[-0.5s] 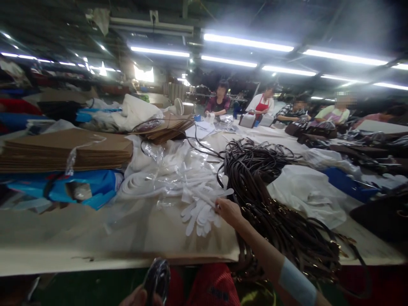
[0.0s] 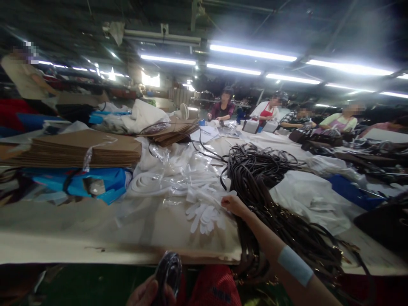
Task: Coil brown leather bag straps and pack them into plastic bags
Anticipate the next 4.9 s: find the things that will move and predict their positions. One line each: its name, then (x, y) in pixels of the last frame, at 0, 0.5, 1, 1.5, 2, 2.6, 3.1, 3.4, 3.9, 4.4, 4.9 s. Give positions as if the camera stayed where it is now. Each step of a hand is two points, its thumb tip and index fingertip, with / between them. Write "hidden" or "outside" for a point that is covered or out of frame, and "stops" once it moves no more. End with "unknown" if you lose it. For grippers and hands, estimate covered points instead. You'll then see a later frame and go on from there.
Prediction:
coiled brown leather strap with clear wrap: hidden (168, 265) (185, 269) (198, 267) (205, 260) (215, 252) (219, 248) (219, 250) (203, 260) (210, 281) (213, 284)
white wrapping strip: (228, 196) (237, 205) (240, 254) (219, 282) outside (214, 286) (212, 240) (212, 240) (209, 254) (214, 276) (218, 280)
right hand: (218, 203)/(223, 206) (234, 190)/(229, 195) (235, 240)/(235, 233) (219, 273)/(223, 265) (207, 274)/(211, 256) (215, 264)/(212, 246) (228, 255)/(223, 235) (228, 255)/(221, 234) (239, 299)/(225, 269) (219, 291)/(214, 268) (216, 291)/(212, 272)

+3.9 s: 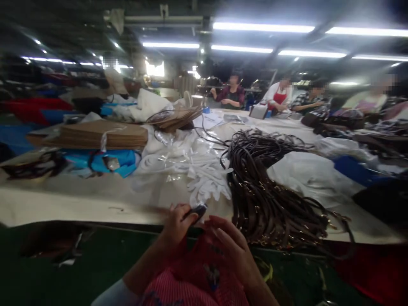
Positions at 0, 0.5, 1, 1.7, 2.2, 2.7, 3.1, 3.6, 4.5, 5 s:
coiled brown leather strap with clear wrap: (196, 212) (199, 223) (201, 225) (201, 227) (199, 225) hidden hidden hidden hidden hidden
white wrapping strip: (200, 208) (202, 220) (205, 223) (204, 222) (198, 223) hidden hidden hidden hidden hidden
left hand: (196, 215)/(198, 217) (198, 228)/(199, 234) (200, 233)/(202, 235) (199, 234)/(201, 239) (201, 238)/(204, 243) (222, 237)/(224, 232) (206, 241)/(206, 250) unknown
right hand: (216, 228)/(210, 215) (203, 224)/(203, 216) (201, 225)/(201, 219) (202, 225)/(209, 226) (198, 232)/(200, 228) (201, 221)/(200, 222) (197, 219)/(198, 226) (196, 251)/(196, 252) (272, 268)/(264, 266) (274, 200)/(272, 199)

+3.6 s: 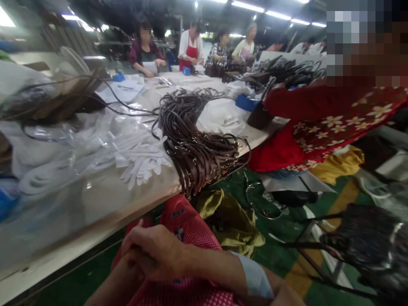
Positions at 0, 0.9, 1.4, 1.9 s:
right hand: (131, 254)/(129, 258) (213, 202)/(210, 204) (204, 151)/(203, 151) (203, 149)/(206, 150)

